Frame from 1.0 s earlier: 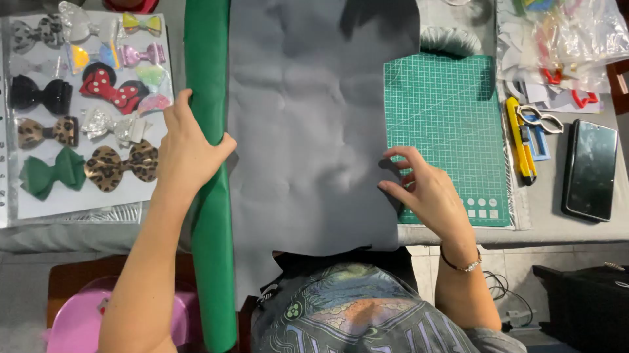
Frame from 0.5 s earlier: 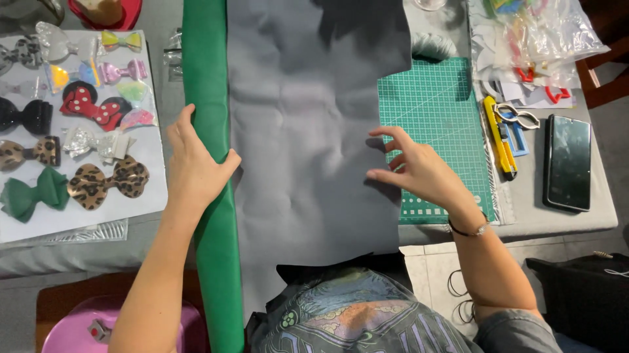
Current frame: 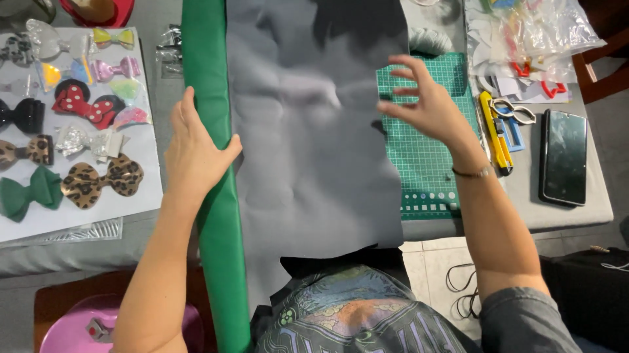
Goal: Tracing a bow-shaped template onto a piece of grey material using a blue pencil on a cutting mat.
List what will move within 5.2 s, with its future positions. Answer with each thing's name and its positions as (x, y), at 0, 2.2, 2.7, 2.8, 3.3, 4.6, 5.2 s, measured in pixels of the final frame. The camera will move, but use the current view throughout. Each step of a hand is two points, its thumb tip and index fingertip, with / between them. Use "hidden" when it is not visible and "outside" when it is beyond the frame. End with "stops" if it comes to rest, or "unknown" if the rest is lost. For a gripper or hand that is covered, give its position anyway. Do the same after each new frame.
blue pencil: hidden hidden (574, 96) (568, 94) (578, 88) (560, 86) (554, 85)
clear plastic bag of craft supplies: (539, 27) (539, 27) (539, 27) (539, 27) (539, 27) (557, 34) (554, 34)
left hand: (236, 138)/(189, 90) (231, 95)/(237, 92) (239, 99)/(245, 101) (239, 99)/(244, 101) (233, 95)/(238, 97) stops
right hand: (379, 109)/(390, 63) outside (535, 80)/(546, 81) (526, 84)/(532, 77) (523, 82)/(539, 70) (509, 81)/(527, 70) (505, 81)/(512, 65)

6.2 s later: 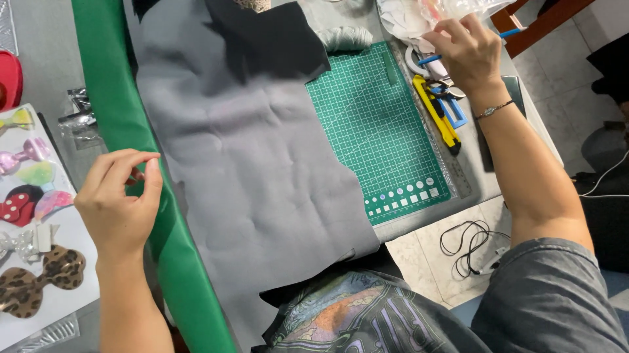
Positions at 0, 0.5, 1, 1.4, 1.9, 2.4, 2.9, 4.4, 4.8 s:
blue pencil: (470, 46) (458, 36) (455, 28) (452, 24) (473, 36) (492, 71) (458, 185) (383, 156) (388, 146)
white bow-shaped paper template: hidden hidden hidden hidden hidden (451, 51) (365, 129) (264, 182) (272, 175)
clear plastic bag of craft supplies: (449, 9) (451, 4) (453, 1) (455, 0) (458, 3) (444, 32) stops
left hand: (146, 158)/(153, 159) (145, 160)/(154, 160) (143, 160)/(152, 160) (143, 162)/(151, 160) (165, 158)/(172, 159) (383, 127)/(383, 114) (361, 157)/(348, 150) (226, 182)/(207, 147) (257, 221)/(253, 194)
right hand: (439, 21)/(432, 38) (425, 19)/(434, 44) (438, 10)/(430, 37) (440, 16)/(430, 38) (444, 18)/(446, 23) (464, 50)/(467, 68) (406, 179)/(404, 162) (368, 142)/(355, 138) (384, 160)/(367, 130)

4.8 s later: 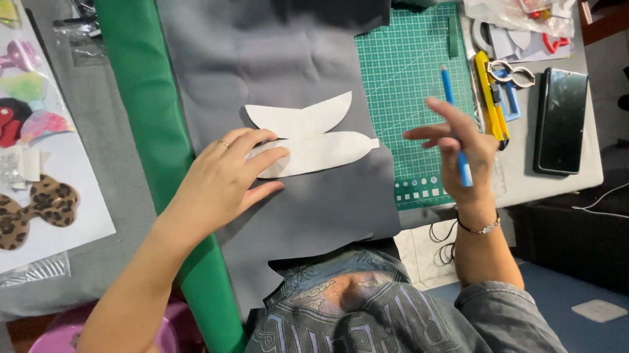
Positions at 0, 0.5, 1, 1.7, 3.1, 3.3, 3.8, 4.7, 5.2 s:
blue pencil: (455, 126) (403, 132) (394, 148) (408, 144) (333, 157) (331, 160) (334, 159) (354, 162) (394, 149)
left hand: (278, 184)/(281, 153) (276, 173)/(278, 154) (275, 172)/(279, 154) (275, 176)/(277, 142) (254, 164)/(272, 158) (262, 165)/(269, 151) (266, 172)/(267, 149) (307, 193)/(312, 163) (353, 186)/(354, 149)
right hand: (448, 141)/(430, 101) (372, 144)/(374, 142) (387, 153)/(366, 146) (378, 160)/(377, 140) (358, 170)/(304, 164) (358, 171)/(302, 164) (351, 169)/(302, 165) (355, 170)/(324, 164) (376, 162)/(365, 147)

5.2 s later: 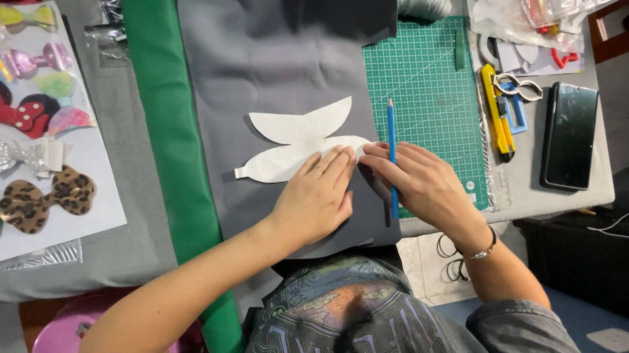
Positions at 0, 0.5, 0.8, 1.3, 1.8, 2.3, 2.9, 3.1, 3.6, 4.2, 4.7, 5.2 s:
blue pencil: (393, 158) (402, 97) (394, 109) (388, 116) (361, 124) (376, 120) (408, 129) (411, 131) (413, 130) (440, 125) (437, 132) (431, 134)
left hand: (353, 192)/(356, 157) (344, 199)/(354, 155) (346, 202)/(356, 154) (345, 203)/(356, 154) (346, 203)/(356, 157) (348, 203)/(358, 157) (353, 193)/(364, 145) (355, 191)/(369, 143) (356, 189)/(370, 143) (356, 180)/(371, 146) (357, 140)/(363, 144) (357, 141)/(367, 143)
right hand: (375, 170)/(365, 155) (384, 100)/(369, 109) (367, 114)/(381, 109) (358, 122)/(372, 115) (339, 125)/(346, 121) (350, 124)/(359, 120) (384, 128)/(391, 128) (388, 131)/(393, 129) (390, 129)/(397, 128) (404, 121)/(419, 120) (402, 133)/(419, 132) (399, 133)/(414, 134)

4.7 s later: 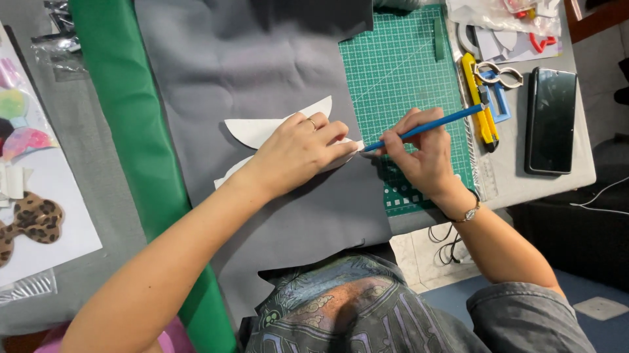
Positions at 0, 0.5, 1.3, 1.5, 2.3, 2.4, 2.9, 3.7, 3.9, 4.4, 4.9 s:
blue pencil: (422, 128) (416, 131) (421, 127) (420, 128) (407, 133) (404, 133) (391, 137) (368, 142) (423, 131) (385, 155) (406, 156)
left hand: (341, 142)/(347, 145) (341, 143)/(351, 144) (344, 148)/(353, 148) (345, 148)/(352, 148) (339, 149)/(347, 151) (338, 148)/(347, 151) (330, 162)/(346, 153) (328, 163)/(340, 151) (328, 162)/(346, 153) (316, 165)/(328, 159) (304, 164)/(325, 162)
right hand: (386, 132)/(403, 129) (383, 132)/(399, 132) (388, 125)/(403, 126) (387, 126)/(401, 127) (371, 135)/(387, 133) (366, 137)/(383, 133) (362, 140)/(374, 138) (340, 153)/(351, 146) (370, 135)/(377, 124) (370, 155)/(361, 154) (383, 158)/(374, 141)

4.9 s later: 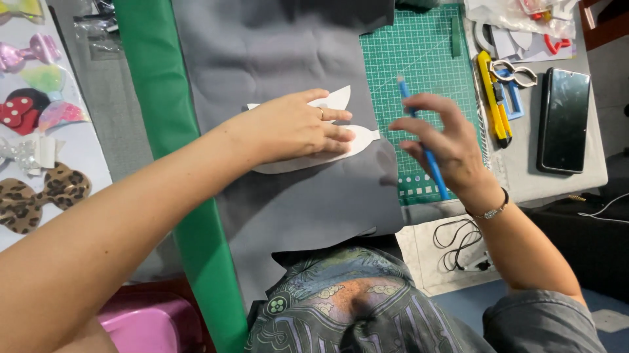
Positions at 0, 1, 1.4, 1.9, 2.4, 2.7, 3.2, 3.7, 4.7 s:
blue pencil: (423, 138) (408, 116) (370, 136) (344, 154) (377, 159) (377, 160) (378, 131) (366, 145) (366, 132)
left hand: (320, 148)/(339, 148) (325, 149)/(350, 149) (316, 152)/(348, 150) (314, 151)/(329, 150) (315, 154)/(346, 150) (295, 155)/(316, 152) (288, 161)/(322, 157) (286, 163)/(321, 161) (286, 166)/(321, 162)
right hand: (400, 139)/(391, 124) (382, 130)/(392, 120) (357, 149)/(360, 139) (334, 162)/(337, 156) (370, 144)/(361, 142) (372, 145)/(360, 149) (346, 154)/(355, 139) (338, 162)/(344, 150) (336, 155)/(347, 140)

